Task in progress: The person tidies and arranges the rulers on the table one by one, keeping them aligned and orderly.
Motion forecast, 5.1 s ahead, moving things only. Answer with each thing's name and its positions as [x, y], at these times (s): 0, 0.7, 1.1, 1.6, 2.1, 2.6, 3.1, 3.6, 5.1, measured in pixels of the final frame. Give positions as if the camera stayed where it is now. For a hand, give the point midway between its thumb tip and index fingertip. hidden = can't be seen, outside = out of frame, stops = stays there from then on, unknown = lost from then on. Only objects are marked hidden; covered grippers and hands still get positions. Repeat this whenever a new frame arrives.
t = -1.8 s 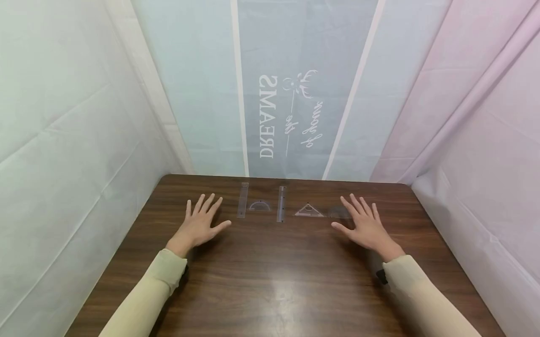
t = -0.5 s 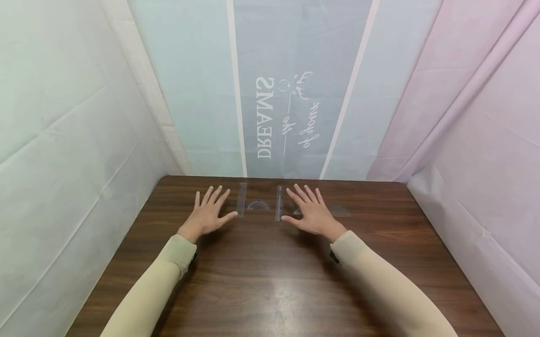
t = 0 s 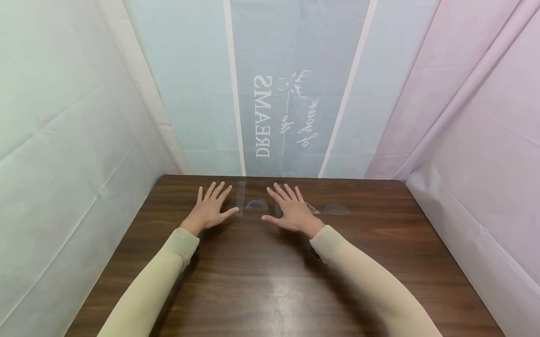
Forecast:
left hand: [236, 198] [239, 192] [242, 189] stops
right hand: [269, 204] [250, 207] [246, 208] stops

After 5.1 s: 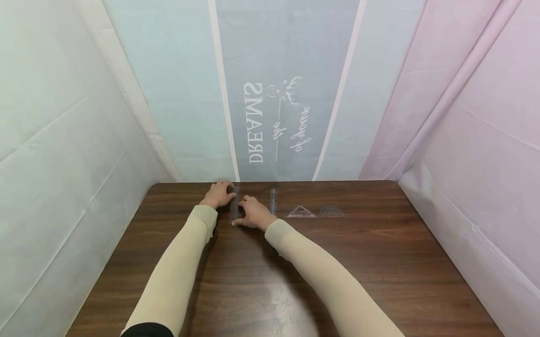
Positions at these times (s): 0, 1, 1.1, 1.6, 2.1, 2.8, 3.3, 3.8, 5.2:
clear plastic ruler: [235, 204] [232, 204] [231, 204] [235, 207] [239, 218] [243, 233] [243, 241] [237, 251] [222, 263]
left hand: [236, 191] [231, 184] [230, 184] [231, 188] [239, 198] [244, 215] [241, 224] [236, 234] [224, 247]
right hand: [237, 214] [236, 215] [236, 215] [241, 219] [245, 232] [249, 252] [248, 261] [244, 270] [230, 287]

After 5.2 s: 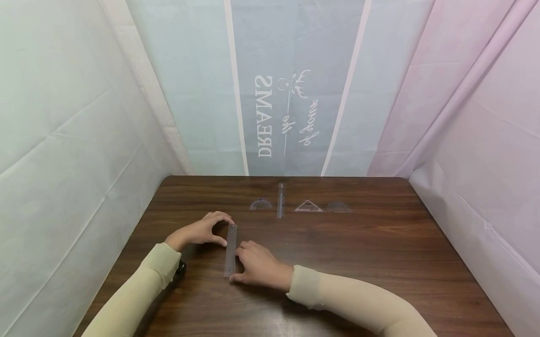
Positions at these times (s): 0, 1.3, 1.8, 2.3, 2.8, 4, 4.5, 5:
left hand: [232, 236] [229, 238] [229, 238] [229, 238] [230, 238] [238, 223] [253, 213] [265, 205]
right hand: [237, 274] [233, 275] [233, 275] [233, 276] [233, 274] [238, 261] [254, 248] [271, 231]

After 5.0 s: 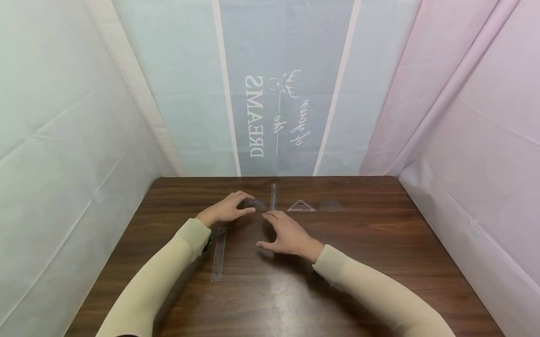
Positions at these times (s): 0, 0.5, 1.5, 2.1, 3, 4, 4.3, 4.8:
left hand: [257, 205] [266, 199] [274, 192] stops
right hand: [263, 231] [277, 217] stops

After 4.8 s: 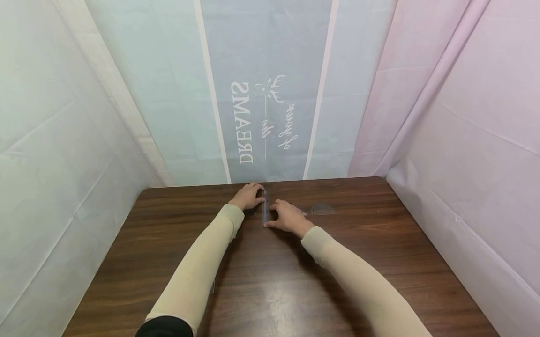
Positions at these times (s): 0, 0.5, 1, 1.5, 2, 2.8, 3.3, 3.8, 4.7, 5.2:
bluish transparent ruler: [266, 208] [265, 207] [263, 205] [263, 206] [262, 207] [257, 220] [252, 226] [243, 232] [231, 248] [227, 252]
left hand: [267, 195] [267, 193] [264, 190] [262, 188] [260, 190] [257, 202] [250, 212] [242, 218] [231, 233] [229, 238]
right hand: [270, 218] [270, 219] [269, 219] [269, 219] [269, 221] [265, 236] [261, 243] [252, 250] [238, 268] [235, 272]

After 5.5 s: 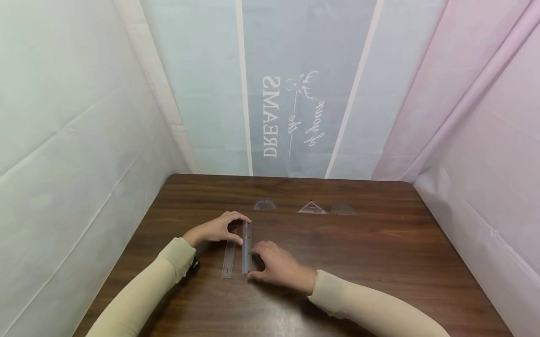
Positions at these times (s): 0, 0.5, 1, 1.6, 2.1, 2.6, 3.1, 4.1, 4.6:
left hand: [249, 234] [249, 237] [248, 237] [248, 238] [248, 238] [248, 239] [248, 239] [253, 225] [255, 214]
right hand: [253, 268] [251, 270] [250, 272] [250, 272] [250, 272] [250, 273] [250, 273] [254, 268] [262, 240]

